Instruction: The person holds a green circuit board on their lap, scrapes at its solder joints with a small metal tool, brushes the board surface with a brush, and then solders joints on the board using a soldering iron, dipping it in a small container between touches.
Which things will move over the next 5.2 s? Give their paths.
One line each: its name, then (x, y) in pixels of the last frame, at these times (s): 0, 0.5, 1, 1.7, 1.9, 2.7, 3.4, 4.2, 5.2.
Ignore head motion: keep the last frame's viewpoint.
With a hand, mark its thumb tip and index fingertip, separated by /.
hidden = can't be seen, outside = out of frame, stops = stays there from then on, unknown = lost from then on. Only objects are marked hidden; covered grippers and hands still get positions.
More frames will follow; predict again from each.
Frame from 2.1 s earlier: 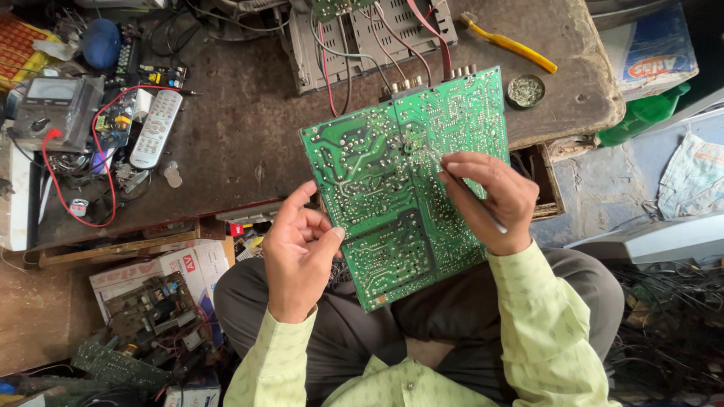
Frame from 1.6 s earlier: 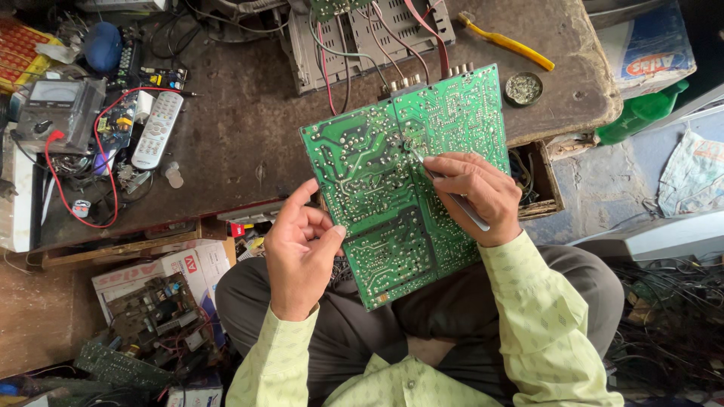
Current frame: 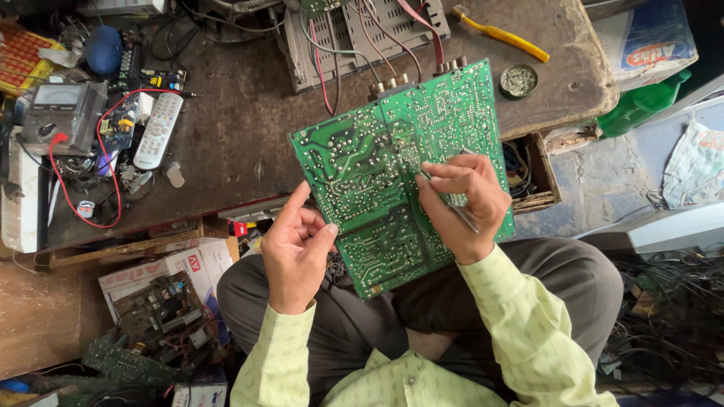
green circuit board: (402, 175) (404, 176) (404, 177) (406, 177) (406, 178) (406, 182) (405, 181) (426, 170) (435, 170)
metal tweezers: (447, 199) (435, 180) (439, 193) (445, 198) (437, 192) (432, 194) (440, 189) (549, 236) (392, 245)
left hand: (333, 228)/(307, 182) (335, 230)/(309, 184) (335, 230)/(312, 182) (335, 231)/(312, 185) (336, 232)/(312, 186) (339, 242)/(313, 196) (337, 241)/(312, 194) (343, 198)/(323, 164) (360, 265)/(360, 258)
right hand: (424, 175)/(439, 183) (416, 166)/(428, 172) (419, 180)/(428, 188) (422, 177)/(436, 188) (416, 177)/(432, 188) (409, 176)/(426, 188) (416, 170)/(432, 181) (545, 228)/(537, 222) (401, 254)/(400, 237)

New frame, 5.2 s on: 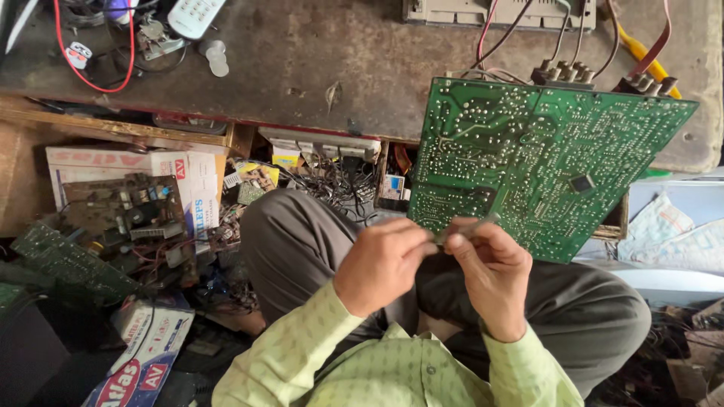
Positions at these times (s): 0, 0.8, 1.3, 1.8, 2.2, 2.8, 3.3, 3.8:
green circuit board: (529, 170) (509, 171) (487, 136) (493, 128) (482, 127) (485, 120) (480, 121) (476, 121)
metal tweezers: (464, 231) (264, 7) stops
left hand: (420, 240)/(422, 233) (399, 187)/(398, 176) (390, 151)/(389, 152) (390, 136)/(389, 140) (389, 139)/(388, 142) (377, 142)/(377, 144) (376, 142)/(374, 142) (373, 139)/(372, 140)
right hand: (455, 240)/(459, 223) (577, 252)/(580, 237) (545, 209)/(551, 195) (460, 239)/(542, 241) (441, 203)/(521, 191) (433, 165)/(446, 159) (454, 142)/(464, 139) (444, 160)/(451, 160)

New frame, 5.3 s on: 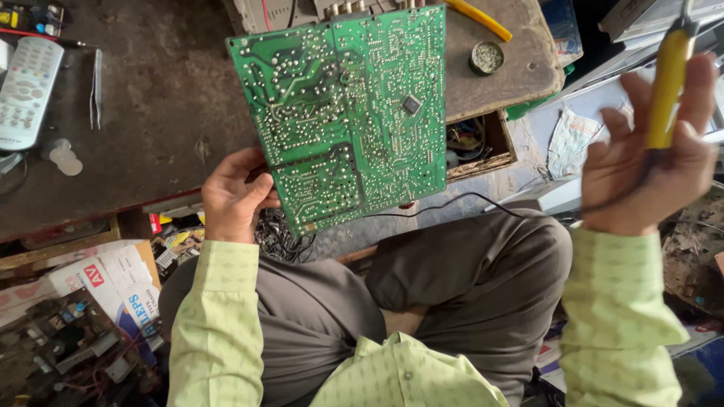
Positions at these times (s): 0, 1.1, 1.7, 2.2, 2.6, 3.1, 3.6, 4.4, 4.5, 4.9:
green circuit board: (345, 121) (340, 125) (341, 126) (341, 127) (341, 127) (341, 127) (339, 123) (356, 125) stops
yellow-handled soldering iron: (673, 62) (566, 81) (568, 84) (567, 79) (572, 77) (568, 80) (591, 110) (545, 118) (530, 123) (483, 121)
left hand: (269, 176)/(262, 152) (258, 188)/(262, 164) (260, 188)/(263, 166) (259, 187)/(264, 165) (260, 187)/(265, 166) (260, 187)/(265, 165) (255, 184)/(266, 166) (271, 177)/(275, 152) (273, 176)/(274, 150) (277, 175)/(263, 140)
right hand: (672, 120)/(700, 63) (588, 72)/(579, 76) (592, 75)/(579, 77) (593, 70)/(582, 71) (599, 67)/(588, 69) (597, 69)/(585, 71) (596, 110)/(583, 101) (558, 164)/(567, 131) (525, 175)/(543, 137) (473, 143)/(472, 134)

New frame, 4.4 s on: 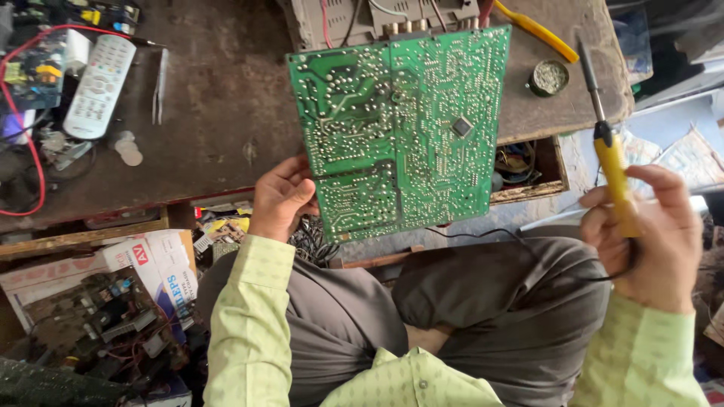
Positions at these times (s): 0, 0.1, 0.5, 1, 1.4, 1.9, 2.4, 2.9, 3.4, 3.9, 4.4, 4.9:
green circuit board: (400, 138) (401, 138) (406, 138) (407, 140) (399, 123) (427, 138) (425, 138) (427, 139) (428, 138) (423, 139) stops
yellow-handled soldering iron: (608, 149) (588, 153) (535, 143) (532, 133) (536, 130) (573, 132) (538, 165) (508, 158) (502, 159) (499, 155) (492, 157) (491, 151)
left hand: (311, 182)/(316, 156) (313, 181)/(316, 154) (316, 181)/(307, 144) (316, 183)/(311, 151) (306, 170)/(298, 138) (340, 187)/(331, 143) (319, 163)/(310, 128) (345, 195)/(331, 140) (351, 197)/(333, 137) (344, 196)/(325, 133) (334, 182)/(319, 134) (336, 182)/(319, 132)
right hand: (617, 201)/(632, 166) (576, 207)/(602, 169) (520, 166)/(521, 156) (520, 155)/(512, 155) (528, 153)/(517, 155) (550, 157)/(548, 147) (546, 192)/(562, 168) (519, 182)/(529, 156) (514, 182)/(523, 156) (511, 177)/(518, 151) stops

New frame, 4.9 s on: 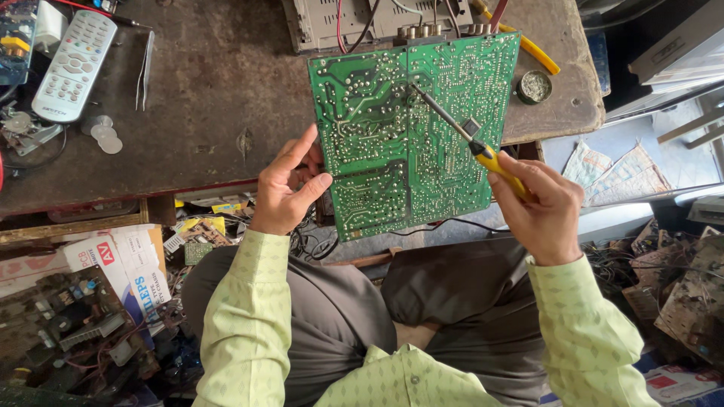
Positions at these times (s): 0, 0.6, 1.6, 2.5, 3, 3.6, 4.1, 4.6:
left hand: (329, 179)/(314, 127) (329, 179)/(316, 128) (329, 180)/(318, 130) (422, 350)/(382, 362) (428, 350)/(399, 341) (329, 181)/(317, 140) (331, 187)/(319, 136) (331, 188)/(319, 136)
right hand: (496, 177)/(502, 154) (489, 180)/(493, 160) (488, 182)/(496, 162) (483, 174)/(489, 155) (483, 171)/(489, 152) (486, 180)/(492, 160) (489, 185)/(498, 163) (483, 184)/(493, 164)

